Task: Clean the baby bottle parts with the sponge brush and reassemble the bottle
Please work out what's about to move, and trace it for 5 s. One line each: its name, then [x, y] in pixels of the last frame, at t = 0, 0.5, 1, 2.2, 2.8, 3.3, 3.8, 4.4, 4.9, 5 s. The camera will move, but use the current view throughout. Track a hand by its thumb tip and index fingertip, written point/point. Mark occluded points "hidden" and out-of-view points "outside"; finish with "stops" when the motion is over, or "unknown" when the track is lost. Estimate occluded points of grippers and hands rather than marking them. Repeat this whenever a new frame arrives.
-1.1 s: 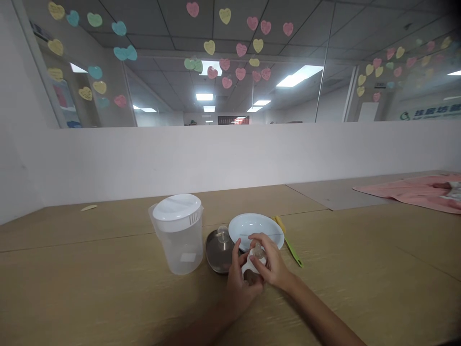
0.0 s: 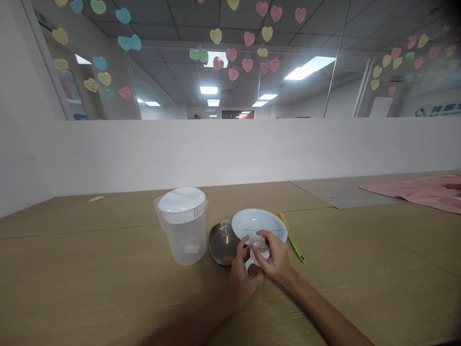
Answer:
clear bottle cap: [225, 229] [225, 229] [225, 229] [225, 229] hidden hidden [266, 234] [255, 242] stops
left hand: [264, 269]/[250, 239] [264, 270]/[253, 240] [264, 271]/[256, 243] [264, 271]/[258, 243] [232, 229]/[232, 216] [226, 239]/[230, 230] [255, 244]/[256, 234] [253, 251]/[256, 233] [251, 256]/[249, 234] [251, 257]/[248, 234]
right hand: [256, 247]/[256, 236] [260, 245]/[258, 238] [260, 244]/[257, 239] [260, 244]/[256, 240] [259, 243]/[255, 238] [262, 244]/[256, 233] [257, 249]/[264, 227] [252, 253]/[255, 230] stops

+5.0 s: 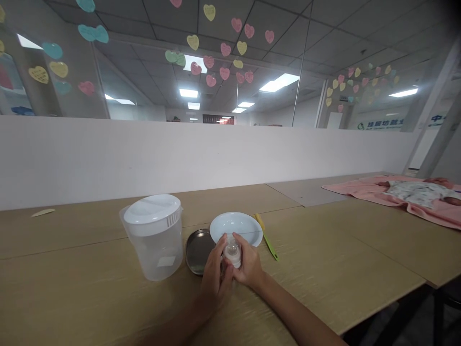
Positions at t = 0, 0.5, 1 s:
right hand: [227, 262]/[232, 236] [227, 260]/[232, 236] [239, 253]/[233, 239]

